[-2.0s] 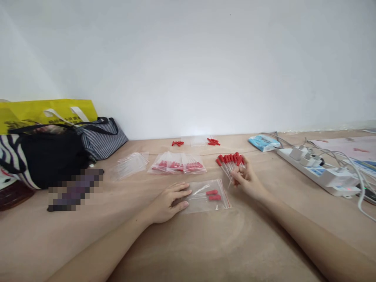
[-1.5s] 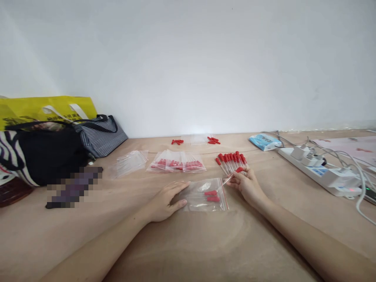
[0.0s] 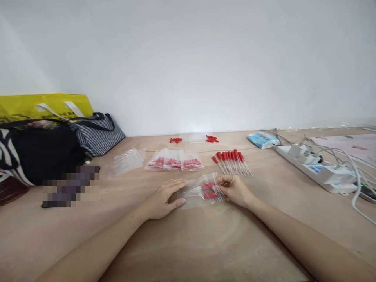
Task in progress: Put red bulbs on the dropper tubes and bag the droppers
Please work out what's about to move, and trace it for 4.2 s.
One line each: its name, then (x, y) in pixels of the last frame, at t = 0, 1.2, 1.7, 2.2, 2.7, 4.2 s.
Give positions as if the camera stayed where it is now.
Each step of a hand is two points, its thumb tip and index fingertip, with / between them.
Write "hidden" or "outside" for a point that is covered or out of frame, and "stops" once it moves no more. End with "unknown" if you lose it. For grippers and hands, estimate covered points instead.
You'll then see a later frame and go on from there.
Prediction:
dropper with red bulb: hidden (238, 168) (222, 176) (202, 185) (200, 185) hidden
right hand: (212, 189)/(213, 191) (241, 158)/(242, 161) (225, 171)/(231, 172) (210, 182)/(212, 185) (223, 164)/(225, 166) (219, 173)/(224, 173)

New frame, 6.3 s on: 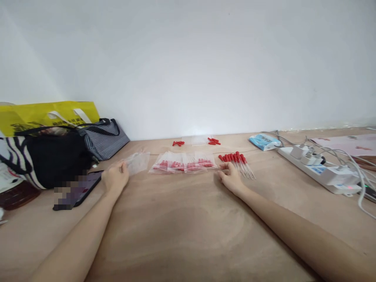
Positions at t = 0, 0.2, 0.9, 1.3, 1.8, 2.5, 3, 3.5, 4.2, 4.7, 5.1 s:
clear zip bag: (122, 164) (142, 161) (204, 192) (206, 195) (206, 194) (208, 194) (206, 196) (207, 197) (211, 196) stops
dropper with red bulb: hidden hidden hidden (234, 166) (225, 179) (214, 187) (209, 193) stops
left hand: (126, 162)/(129, 160) (151, 166)/(154, 163) (197, 208)/(203, 196) (195, 206)/(203, 195) (196, 207)/(202, 191) (197, 207)/(203, 190) (200, 208)/(204, 191) (192, 201)/(198, 195) (195, 207)/(200, 194) stops
right hand: (218, 172)/(220, 167) (230, 173)/(230, 170) (226, 160)/(229, 160) (231, 159)/(236, 148) (229, 171)/(234, 169) (223, 188)/(223, 184) (216, 193)/(214, 194) (226, 192)/(228, 188) (238, 152)/(240, 154) (247, 158)/(247, 158) (240, 165)/(241, 166)

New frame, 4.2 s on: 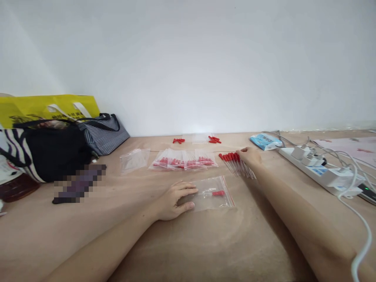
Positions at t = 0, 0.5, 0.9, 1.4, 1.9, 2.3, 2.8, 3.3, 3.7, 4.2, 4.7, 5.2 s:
dropper with red bulb: hidden (240, 173) (235, 174) (216, 183) (210, 190) (208, 190) (208, 190) (208, 190) (208, 190) (208, 190) hidden hidden
dropper with red bulb: hidden hidden hidden hidden hidden hidden hidden hidden (238, 172) (227, 185) (217, 189) (211, 195)
right hand: (238, 151)/(240, 153) (248, 157)/(247, 158) (240, 164)/(241, 165) (226, 178)/(229, 178) (221, 199)/(217, 192) (223, 190)/(220, 187) (230, 159)/(232, 158) (225, 156)/(232, 155) (238, 164)/(240, 156) (228, 180)/(234, 176) (227, 188)/(222, 185) (221, 198)/(223, 199)

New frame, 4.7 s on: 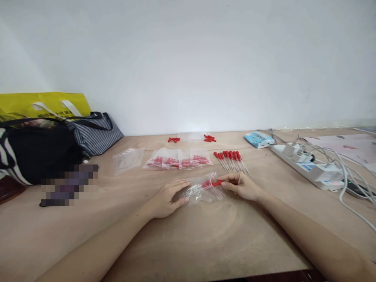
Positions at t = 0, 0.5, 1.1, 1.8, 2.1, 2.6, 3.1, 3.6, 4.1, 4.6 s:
dropper with red bulb: (211, 187) (205, 193) (204, 194) (204, 194) (204, 194) hidden hidden hidden hidden hidden
dropper with red bulb: hidden hidden hidden hidden (227, 169) (210, 181) (202, 184) stops
right hand: (220, 186)/(216, 183) (215, 195)/(217, 197) (230, 157)/(234, 155) unknown

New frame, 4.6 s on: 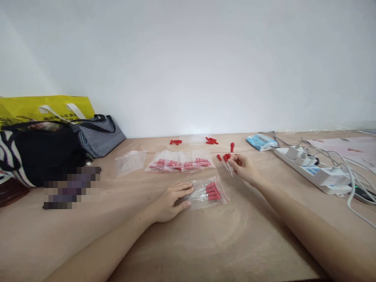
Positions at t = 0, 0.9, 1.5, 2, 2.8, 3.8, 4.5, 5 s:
clear zip bag: (206, 192) (205, 193) (206, 191) (205, 191) (205, 192) (200, 178) (186, 160) (184, 162)
dropper with red bulb: (231, 156) (211, 183) (207, 184) hidden hidden hidden hidden hidden
left hand: (190, 203)/(196, 189) (190, 203)/(196, 186) (190, 203)/(195, 187) (190, 203)/(196, 187) (190, 204)/(196, 189) (185, 180)/(182, 168) (187, 159)/(182, 147) (151, 155)/(147, 152)
right hand: (227, 160)/(232, 163) (218, 177)/(223, 176) (216, 182)/(212, 182) unknown

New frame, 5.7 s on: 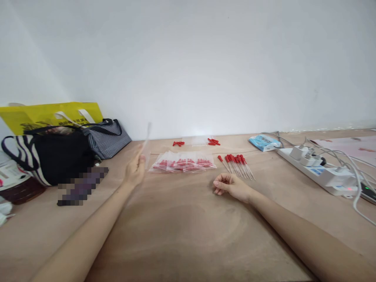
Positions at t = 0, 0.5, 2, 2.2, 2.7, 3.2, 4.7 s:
clear zip bag: (145, 143) (206, 193) (201, 194) (201, 195) (203, 193) (204, 191) (210, 193)
dropper with red bulb: (224, 164) (224, 164) (232, 177) (230, 176) (221, 179) (213, 190) (209, 195)
left hand: (143, 156)/(146, 148) (194, 199)/(202, 183) (186, 192)/(183, 178) (189, 195)/(191, 181) (192, 202)/(197, 187) (193, 204)/(198, 188) (191, 203)/(201, 195)
right hand: (213, 183)/(217, 186) (238, 164)/(236, 165) (232, 170)/(237, 161) (231, 169)/(235, 162) (229, 171)/(230, 169) (221, 190)/(219, 187) (230, 161)/(235, 157)

